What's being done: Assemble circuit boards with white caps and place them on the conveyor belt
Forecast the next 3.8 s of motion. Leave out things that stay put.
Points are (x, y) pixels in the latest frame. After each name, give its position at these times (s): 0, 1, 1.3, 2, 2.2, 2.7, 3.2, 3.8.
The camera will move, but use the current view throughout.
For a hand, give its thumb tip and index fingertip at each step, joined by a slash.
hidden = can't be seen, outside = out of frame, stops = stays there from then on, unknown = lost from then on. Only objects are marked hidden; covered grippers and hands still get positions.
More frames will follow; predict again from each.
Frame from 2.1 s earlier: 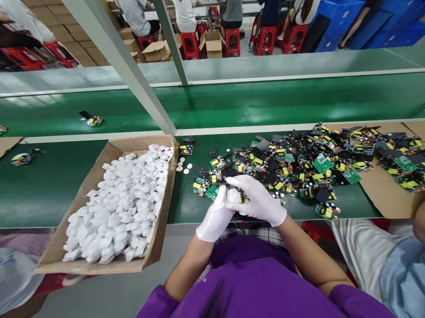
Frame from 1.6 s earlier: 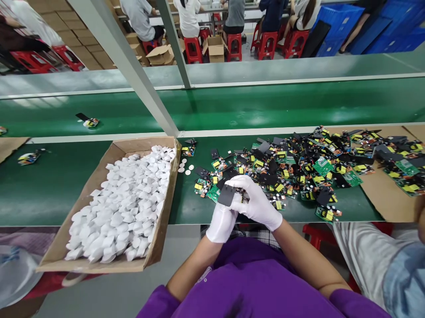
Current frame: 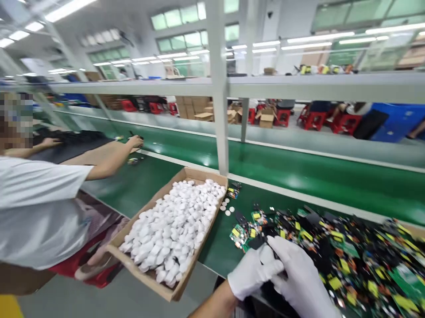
circuit board with black flap: (264, 248) (266, 179) (262, 176) (249, 166) stops
circuit board with black flap: hidden hidden hidden (252, 228) (247, 227) (235, 217) (230, 218) (238, 215)
right hand: (273, 263)/(268, 237) (272, 177)/(275, 178) unknown

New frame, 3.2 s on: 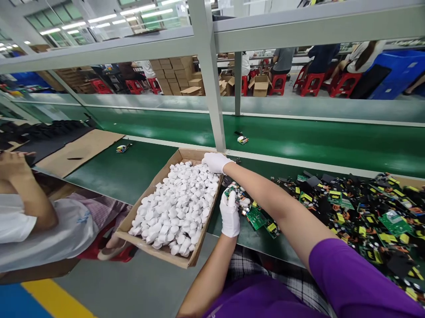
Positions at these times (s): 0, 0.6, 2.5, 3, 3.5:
circuit board with black flap: (232, 193) (240, 188) (318, 207) (322, 222) (319, 228)
right hand: (210, 166)/(205, 166) (211, 163)/(213, 161) (314, 218)/(320, 215) (340, 229)/(341, 228) (323, 228)/(323, 214)

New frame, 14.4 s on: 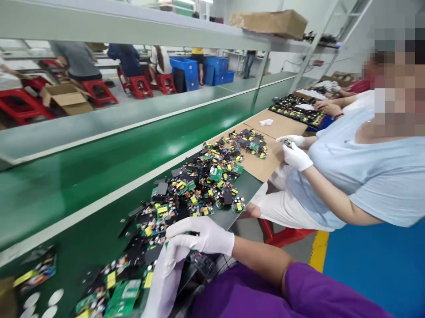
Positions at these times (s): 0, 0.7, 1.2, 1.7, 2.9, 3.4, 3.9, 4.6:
circuit board with black flap: (169, 245) (176, 250) (180, 253) (175, 255) hidden hidden outside outside
right hand: (172, 244)/(166, 241) (159, 261)/(155, 244) (163, 289)/(155, 243) (163, 272)/(155, 250) (171, 257)/(159, 237) (175, 277)/(163, 246) (173, 269)/(163, 250) (91, 303)/(83, 303)

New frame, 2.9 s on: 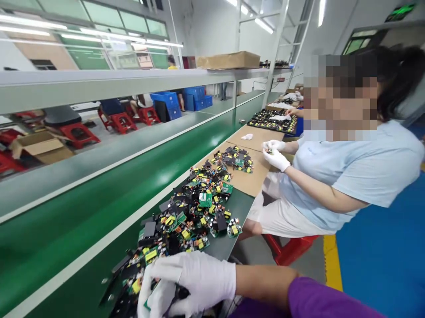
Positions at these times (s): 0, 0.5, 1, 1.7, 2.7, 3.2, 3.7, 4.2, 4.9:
right hand: (164, 317)/(148, 293) outside/(154, 303) outside/(154, 310) outside outside outside unknown

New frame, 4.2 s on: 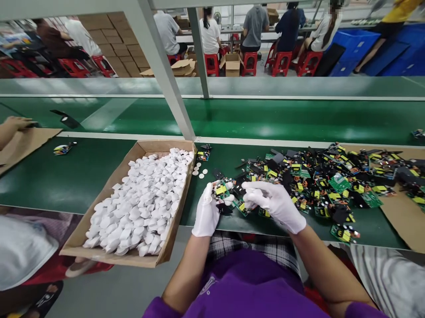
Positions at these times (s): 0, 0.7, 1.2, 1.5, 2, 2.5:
circuit board with black flap: (221, 193) (255, 191) (256, 192) (248, 188) stops
left hand: (214, 181)/(223, 181) (253, 203)/(255, 182) unknown
right hand: (245, 197)/(241, 189) (264, 198)/(257, 190) (267, 191)/(267, 174) (261, 202)/(257, 191) (261, 200)/(262, 195) (261, 206)/(263, 196)

